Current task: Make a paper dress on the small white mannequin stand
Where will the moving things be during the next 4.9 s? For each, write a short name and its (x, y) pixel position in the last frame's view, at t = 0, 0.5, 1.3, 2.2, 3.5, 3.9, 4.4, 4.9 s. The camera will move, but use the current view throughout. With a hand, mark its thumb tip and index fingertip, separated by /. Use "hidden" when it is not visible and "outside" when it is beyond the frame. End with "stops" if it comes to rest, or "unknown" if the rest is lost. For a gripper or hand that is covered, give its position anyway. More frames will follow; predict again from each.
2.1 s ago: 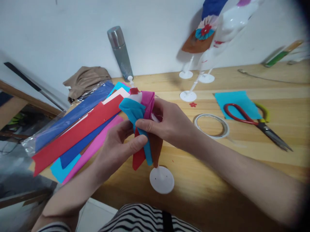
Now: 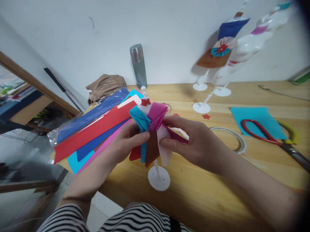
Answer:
small white mannequin stand with pink and turquoise paper dress: (152, 135) (155, 140) (156, 142) (150, 142) (147, 138) (149, 140) (138, 132) (142, 132)
left hand: (153, 132)/(157, 131) (149, 132)/(159, 135) (153, 136)/(158, 134) (154, 133)/(154, 135) (149, 133)/(153, 131) (148, 135)/(151, 134) (133, 138)/(145, 128) (140, 140)/(149, 124)
right hand: (161, 138)/(153, 128) (159, 132)/(155, 132) (160, 133)/(160, 138) (158, 144)/(155, 139) (166, 148)/(163, 152) (169, 143)/(166, 155) (167, 146)/(160, 156) (163, 146)/(166, 152)

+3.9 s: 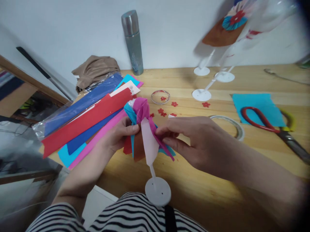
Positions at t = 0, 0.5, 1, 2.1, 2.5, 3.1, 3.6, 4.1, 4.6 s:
small white mannequin stand with pink and turquoise paper dress: (143, 132) (131, 125) (135, 124) (147, 132) (147, 128) (147, 131) (147, 130) (150, 134) (141, 126)
left hand: (143, 127)/(146, 125) (124, 133)/(139, 119) (132, 134)/(143, 114) (161, 141)/(160, 128) (155, 134)/(150, 132) (157, 135)/(153, 131) (153, 136)/(150, 135) (155, 143)/(159, 134) (146, 133)/(150, 124)
right hand: (167, 136)/(163, 149) (165, 140)/(156, 152) (160, 141)/(163, 147) (167, 135)/(163, 149) (163, 136)/(160, 144) (170, 138)/(166, 154) (163, 136)/(161, 151) (166, 135)/(170, 151) (182, 122)/(171, 129)

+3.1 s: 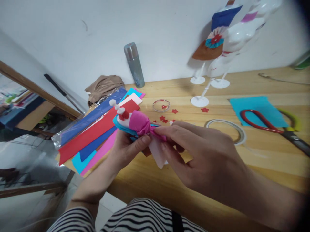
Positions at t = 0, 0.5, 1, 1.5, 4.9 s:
small white mannequin stand with pink and turquoise paper dress: (146, 133) (147, 133) (149, 136) (142, 130) (137, 130)
left hand: (153, 135)/(153, 134) (151, 137)/(150, 138) (153, 142)/(158, 137) (145, 135)/(150, 129) unknown
right hand: (162, 136)/(161, 151) (159, 136)/(157, 147) (161, 136)/(163, 147) (173, 125)/(164, 130) (158, 144)/(150, 152)

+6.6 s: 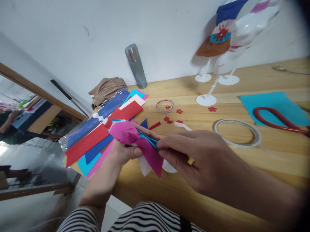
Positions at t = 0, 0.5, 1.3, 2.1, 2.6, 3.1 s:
small white mannequin stand with pink and turquoise paper dress: (137, 140) (128, 152) (135, 146) (138, 152) (139, 153) (139, 149)
left hand: (142, 153)/(150, 138) (124, 173)/(132, 156) (138, 166)/(145, 144) unknown
right hand: (164, 146)/(160, 156) (173, 139)/(183, 157) (159, 155)/(159, 163) (158, 141)/(144, 141) (153, 141)/(147, 152) (156, 143)/(147, 146)

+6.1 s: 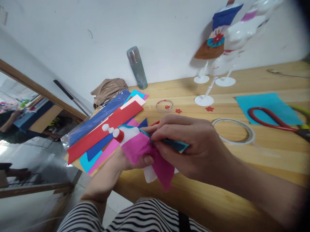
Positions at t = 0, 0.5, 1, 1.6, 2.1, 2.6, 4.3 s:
right hand: (160, 140)/(158, 155) (162, 140)/(159, 152) (163, 138)/(163, 150) (161, 140)/(161, 150) (164, 137)/(167, 147) (164, 138)/(169, 147) unknown

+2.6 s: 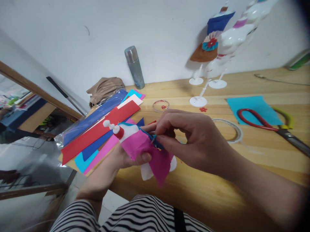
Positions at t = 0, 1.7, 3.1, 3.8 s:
small white mannequin stand with pink and turquoise paper dress: (146, 147) (144, 144) (145, 137) (144, 138)
left hand: (153, 160)/(160, 125) (145, 156)/(155, 125) (144, 142)/(153, 117) (143, 143)/(154, 118)

